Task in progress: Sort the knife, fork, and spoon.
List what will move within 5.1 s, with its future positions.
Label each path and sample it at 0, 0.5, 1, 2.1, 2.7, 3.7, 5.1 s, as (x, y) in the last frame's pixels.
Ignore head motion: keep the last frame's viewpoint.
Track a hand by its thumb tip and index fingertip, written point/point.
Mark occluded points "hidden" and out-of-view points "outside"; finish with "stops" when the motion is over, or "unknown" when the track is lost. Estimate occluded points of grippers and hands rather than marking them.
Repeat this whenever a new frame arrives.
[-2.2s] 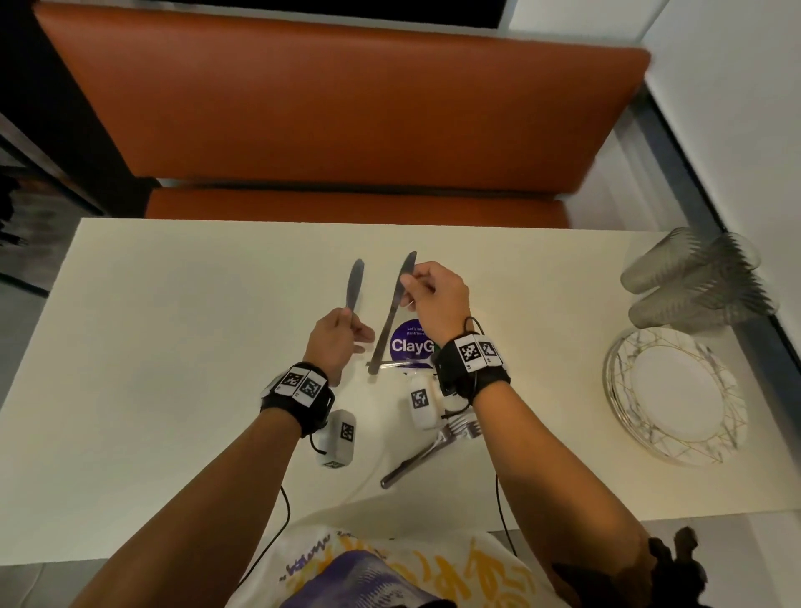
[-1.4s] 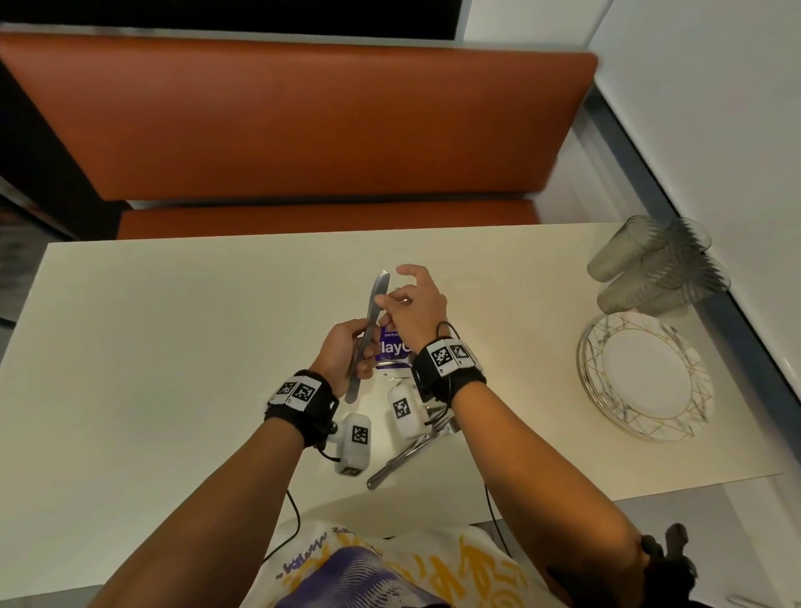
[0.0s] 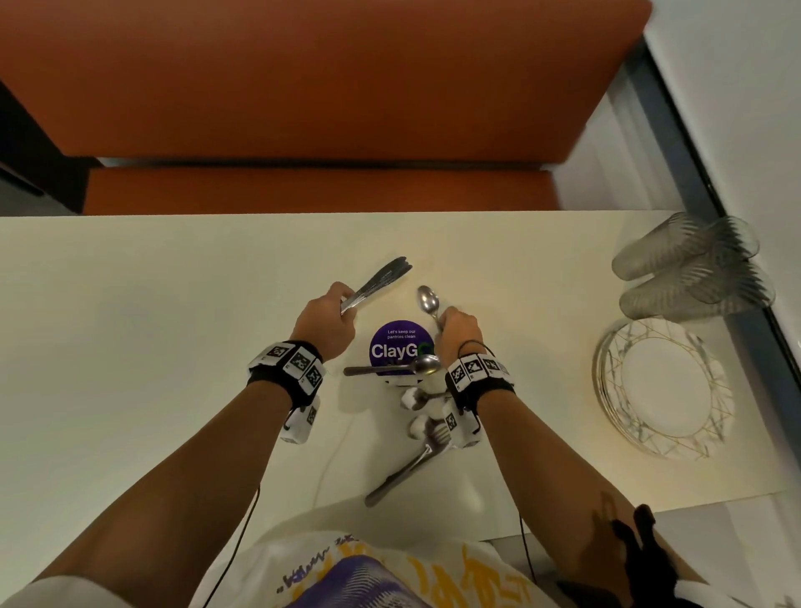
silver table knives: (364, 292) (399, 315) (398, 313) (387, 324) stops
silver spoons: (392, 369) (392, 369) (392, 369) (399, 362) (366, 343) (372, 344) (383, 345)
silver spoon: (436, 395) (436, 395) (436, 395) (436, 395) (436, 395) (411, 367) hidden
silver spoon: (439, 322) (439, 322) (439, 322) (439, 322) (439, 322) hidden (473, 335)
left hand: (349, 307)/(351, 299) (378, 321)/(386, 318) (374, 318)/(376, 310) (378, 342)/(382, 329) (366, 346)/(380, 348) (370, 352)/(387, 357) (378, 360)/(390, 373)
right hand: (443, 338)/(443, 325) (435, 323)/(426, 288) (426, 320)/(421, 315) (432, 359)/(434, 361) (418, 354)/(417, 346) (422, 330)/(426, 325) (472, 342)/(476, 338)

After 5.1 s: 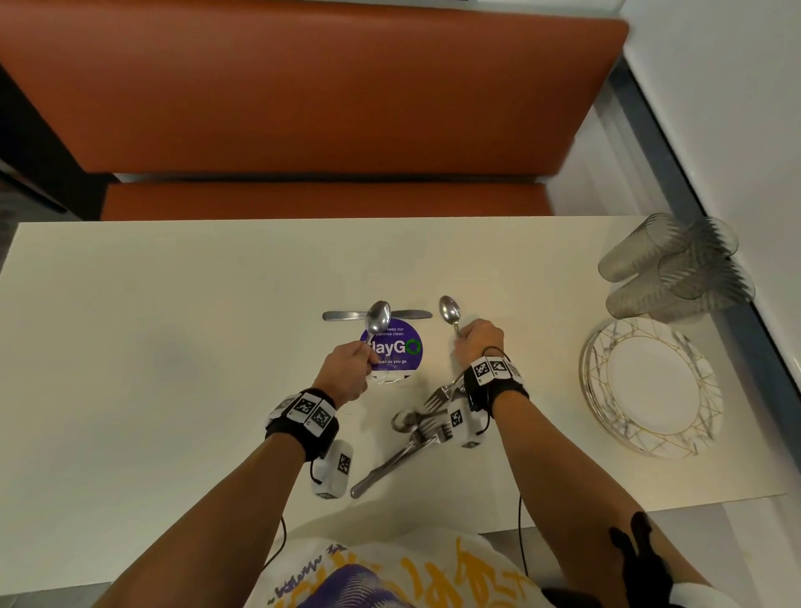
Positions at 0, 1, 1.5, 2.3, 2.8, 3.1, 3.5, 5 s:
silver spoons: (370, 340) (365, 354) (384, 364) (364, 358) (366, 354) (379, 365) (380, 364) (392, 332)
silver spoon: (459, 333) (385, 351) hidden hidden hidden hidden hidden hidden
silver spoon: (427, 415) (427, 415) (427, 415) (415, 419) (405, 370) (381, 372) hidden hidden
left hand: (363, 352)/(375, 364) (365, 347)/(376, 371) (385, 356)/(381, 386) (359, 360)/(368, 376) (370, 352)/(380, 370) (382, 350)/(397, 364) (380, 352)/(394, 367) (371, 339)/(370, 326)
right hand: (458, 339)/(463, 336) (384, 357)/(382, 367) (407, 335)/(401, 333) (406, 423)/(403, 413) (417, 330)/(421, 324) (400, 336)/(410, 333) (410, 345)/(412, 334) (436, 332)/(435, 331)

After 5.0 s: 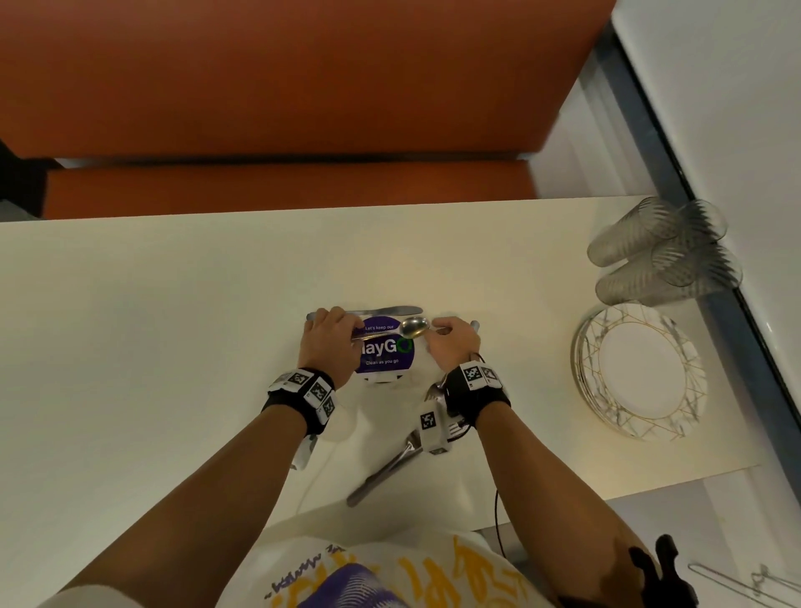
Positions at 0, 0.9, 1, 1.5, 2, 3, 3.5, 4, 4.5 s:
silver forks: hidden (445, 376) (449, 358) (383, 372) (356, 399) (385, 410) (382, 375) (381, 367) (374, 373)
silver fork: (390, 465) (390, 465) (390, 465) (390, 465) (390, 463) (384, 399) hidden hidden hidden
silver fork: (490, 443) (490, 443) (490, 443) (490, 443) (490, 443) (476, 405) (472, 393) (472, 374) (397, 419)
left hand: (361, 341)/(358, 327) (386, 383)/(392, 382) (385, 381)/(393, 376) (376, 368)/(394, 375) (356, 389)/(373, 397) (394, 382)/(404, 400) (374, 370)/(386, 385) (382, 366)/(390, 376) (383, 362)/(396, 376)
right hand: (429, 330)/(427, 328) (444, 370)/(441, 365) (438, 355)/(439, 352) (408, 360)/(405, 364) (425, 420)/(424, 419) (415, 348)/(419, 349) (468, 379)/(452, 368) (453, 363)/(456, 358) (382, 354)/(399, 340)

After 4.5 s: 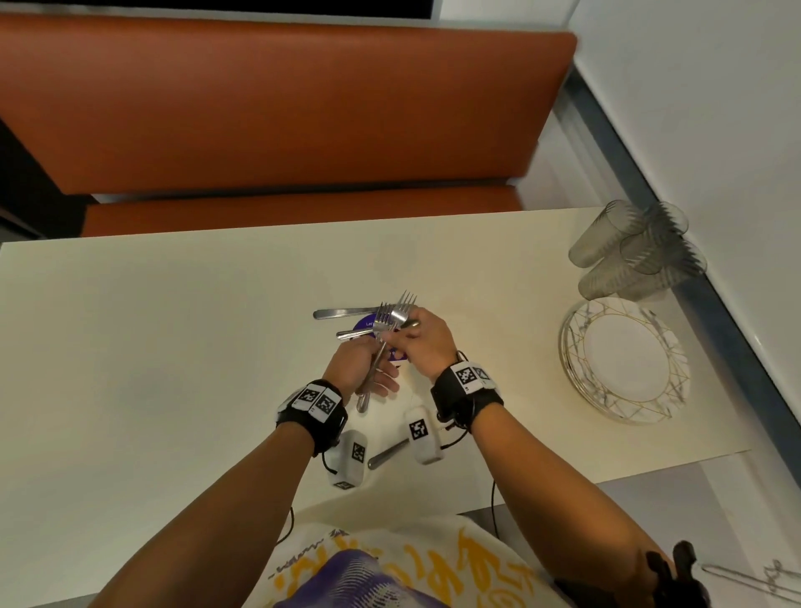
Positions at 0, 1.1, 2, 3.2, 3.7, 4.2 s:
silver forks: (372, 346) (368, 359) (382, 362) (384, 357) (386, 348) (388, 346)
silver fork: (403, 445) (403, 445) (386, 357) hidden hidden hidden
left hand: (381, 344)/(393, 358) (371, 362)/(376, 368) (378, 357)/(390, 372) (382, 354)/(395, 371) (376, 358)/(375, 354) (372, 351)/(370, 348)
right hand: (380, 334)/(395, 324) (438, 372)/(439, 370) (414, 331)/(409, 328) (398, 338)/(404, 325) (413, 338)/(421, 331) (412, 344)/(418, 341)

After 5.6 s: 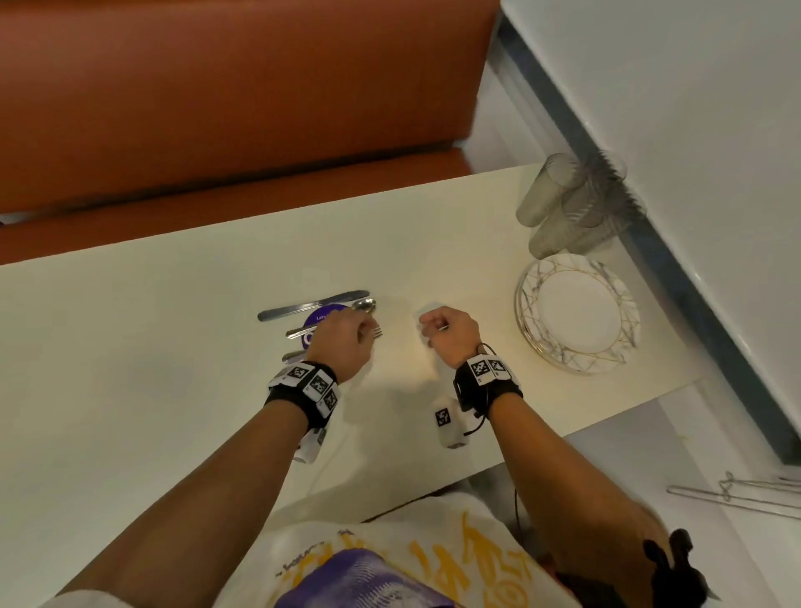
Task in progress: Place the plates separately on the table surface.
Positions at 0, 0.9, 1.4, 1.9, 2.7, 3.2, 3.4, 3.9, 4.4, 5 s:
silver forks: (335, 343) (374, 339) stops
white plate with marbled gold rim: (579, 311) (574, 311) (533, 313) (412, 308) (430, 226) (423, 243) (419, 243) (418, 234) stops
white plate with marbled gold rim: hidden hidden hidden hidden (295, 281) (312, 281) (330, 280) (359, 288) (410, 319) (474, 365)
left hand: (369, 330)/(373, 329) (541, 306)/(507, 294) (502, 285)/(485, 303) (345, 289)/(363, 291) (206, 291)/(193, 311) (215, 313)/(236, 322) (235, 314)/(249, 322) (265, 310)/(277, 316) (306, 324)/(308, 334) (262, 395)/(274, 409)
right hand: (426, 328)/(418, 324) (614, 309)/(623, 286) (569, 299)/(586, 294) (456, 284)/(470, 273) (476, 235)/(480, 230) (471, 247)/(474, 250) (470, 253)/(475, 252) (466, 245)/(476, 229) (412, 289)/(422, 260) (511, 348)/(523, 339)

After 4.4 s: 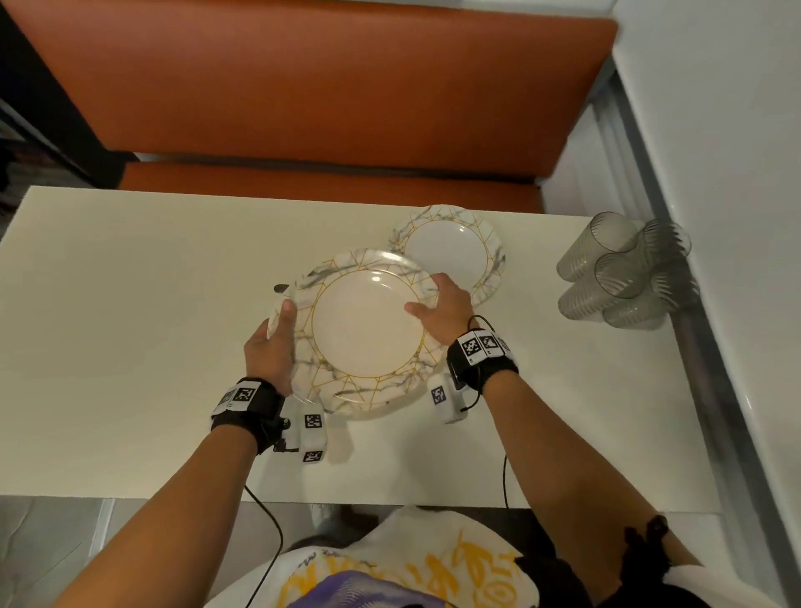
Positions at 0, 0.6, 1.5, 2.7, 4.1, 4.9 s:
white plate with marbled gold rim: (367, 325) (438, 395) (447, 430) (369, 419) stops
white plate with marbled gold rim: hidden (302, 382) (293, 394) (257, 341) (221, 246) (221, 247)
white plate with marbled gold rim: hidden hidden hidden (225, 366) (161, 367) (205, 384)
left hand: (292, 303)/(297, 313) (236, 352)/(248, 369) (226, 363)/(238, 383) (124, 334)/(164, 352) (62, 360)/(99, 367) (124, 370)/(135, 376)
right hand: (407, 303)/(431, 279) (493, 394)/(513, 390) (495, 439)/(527, 434) (309, 311)/(321, 300) (282, 262)/(284, 241) (255, 350)/(260, 335)

